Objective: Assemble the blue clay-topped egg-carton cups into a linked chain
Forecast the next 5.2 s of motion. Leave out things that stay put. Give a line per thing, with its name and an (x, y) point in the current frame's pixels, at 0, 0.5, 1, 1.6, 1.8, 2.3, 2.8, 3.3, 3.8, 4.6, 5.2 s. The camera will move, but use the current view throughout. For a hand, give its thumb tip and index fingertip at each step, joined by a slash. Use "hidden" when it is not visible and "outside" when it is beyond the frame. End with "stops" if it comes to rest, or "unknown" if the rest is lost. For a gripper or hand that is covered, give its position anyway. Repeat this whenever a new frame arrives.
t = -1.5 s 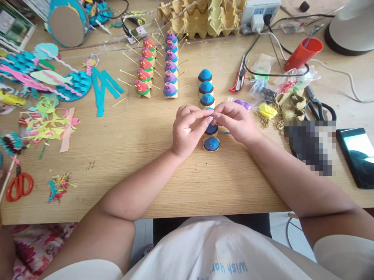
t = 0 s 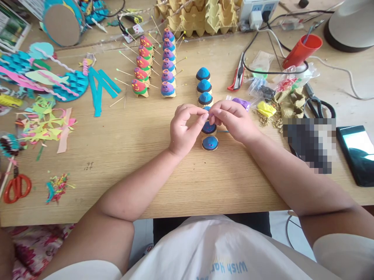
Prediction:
tiny piece of purple clay: (209, 112) (208, 111) hidden hidden hidden hidden (218, 101) (213, 108) stops
left hand: (206, 113)/(206, 115) (206, 114)/(207, 111) (196, 109)/(197, 105) (193, 118)/(196, 113) (194, 121)/(196, 116) (193, 117)/(192, 118) (223, 99)/(216, 104) (212, 107)/(211, 106) (211, 107)/(210, 108) stops
right hand: (210, 108)/(213, 120) (208, 116)/(211, 115) (220, 95)/(219, 104) (224, 100)/(220, 102) (223, 102)/(218, 103) (221, 101)/(217, 102) (218, 103)/(216, 103) (212, 110)/(211, 111) (210, 110)/(209, 112) (211, 108)/(209, 110) (210, 110)/(206, 103)

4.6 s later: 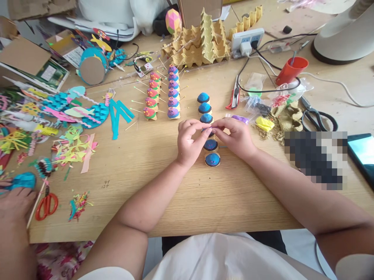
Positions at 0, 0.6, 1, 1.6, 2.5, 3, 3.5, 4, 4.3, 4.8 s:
left hand: (211, 128)/(210, 126) (208, 127)/(209, 126) (206, 126)/(206, 122) (204, 125)/(203, 122) (208, 128)/(209, 124) (212, 130)/(212, 126) (210, 128)/(211, 128) (205, 126)/(207, 125) (210, 128)/(211, 127) (212, 130)/(212, 127)
right hand: (211, 128)/(209, 129) (209, 132)/(206, 125) (212, 125)/(214, 124) (213, 125)/(214, 126) (214, 122)/(214, 130) (212, 127)/(213, 137) (214, 125)/(213, 138) (210, 128)/(214, 132) stops

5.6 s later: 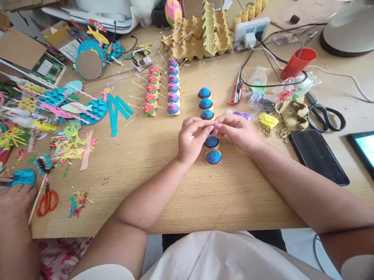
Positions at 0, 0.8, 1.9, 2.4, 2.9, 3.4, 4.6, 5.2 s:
left hand: (212, 126)/(213, 122) (212, 125)/(213, 123) (212, 126)/(214, 125) (212, 125)/(212, 125) (211, 124)/(213, 125) (211, 125)/(214, 124) (207, 123)/(209, 118) (201, 122)/(202, 110)

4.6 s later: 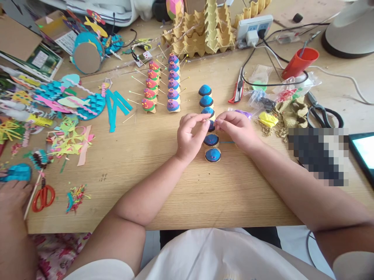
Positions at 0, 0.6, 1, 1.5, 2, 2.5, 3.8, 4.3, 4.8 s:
egg-carton strip with blue clay domes: (209, 121) (209, 124) (211, 127) (211, 131) (212, 131) (213, 132) (212, 132) (212, 132) (210, 128)
left hand: (207, 121)/(210, 116) (201, 119)/(203, 108) (205, 121)/(206, 109) (205, 125)/(208, 114) (205, 124)/(208, 115) (210, 123)/(209, 115) (210, 123)/(207, 114) (208, 119)/(206, 114) (204, 118)/(203, 113)
right hand: (215, 121)/(216, 127) (212, 119)/(215, 122) (213, 122)/(215, 125) (211, 126)/(214, 128) (210, 126)/(216, 128) (214, 125)/(218, 128) (216, 118)/(220, 119) (214, 114)/(221, 117) (212, 116)/(219, 119)

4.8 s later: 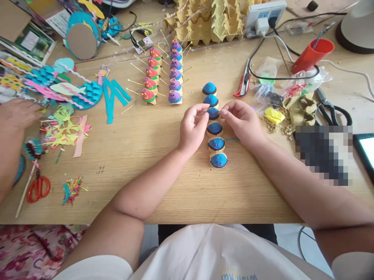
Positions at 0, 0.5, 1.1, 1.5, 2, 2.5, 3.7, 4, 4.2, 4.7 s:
left hand: (208, 111)/(207, 106) (215, 115)/(216, 113) (217, 116)/(218, 112) (215, 115)/(215, 110) (214, 116)/(215, 110) (213, 116)/(214, 110) (208, 112)/(209, 107) stops
right hand: (218, 109)/(224, 113) (226, 105)/(230, 122) (219, 112)/(218, 115) (219, 113)/(217, 110) (224, 112)/(229, 116) (224, 105)/(230, 105) (227, 99)/(234, 110) (231, 93)/(237, 110) (237, 88)/(236, 111) (225, 102)/(230, 112)

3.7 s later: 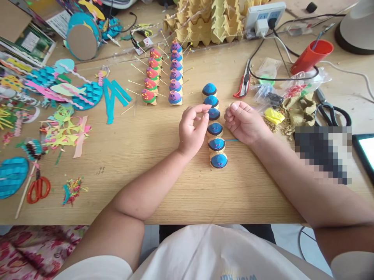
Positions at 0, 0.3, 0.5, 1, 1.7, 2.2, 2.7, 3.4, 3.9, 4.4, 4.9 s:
left hand: (208, 113)/(209, 108) (207, 113)/(208, 108) (208, 113)/(208, 108) (208, 113)/(209, 108) (208, 113)/(209, 108) (215, 117)/(217, 113) (220, 120)/(220, 119) (217, 118)/(217, 113) (220, 119)/(220, 118) (218, 118)/(218, 116) (217, 117)/(217, 115)
right hand: (227, 101)/(234, 111) (230, 95)/(237, 111) (237, 89)/(236, 112) (225, 103)/(230, 113) (224, 105)/(228, 113) (228, 101)/(227, 125) (230, 105)/(222, 126) (223, 110)/(227, 117) (223, 112)/(224, 124) (221, 113)/(223, 119) (223, 109)/(222, 120)

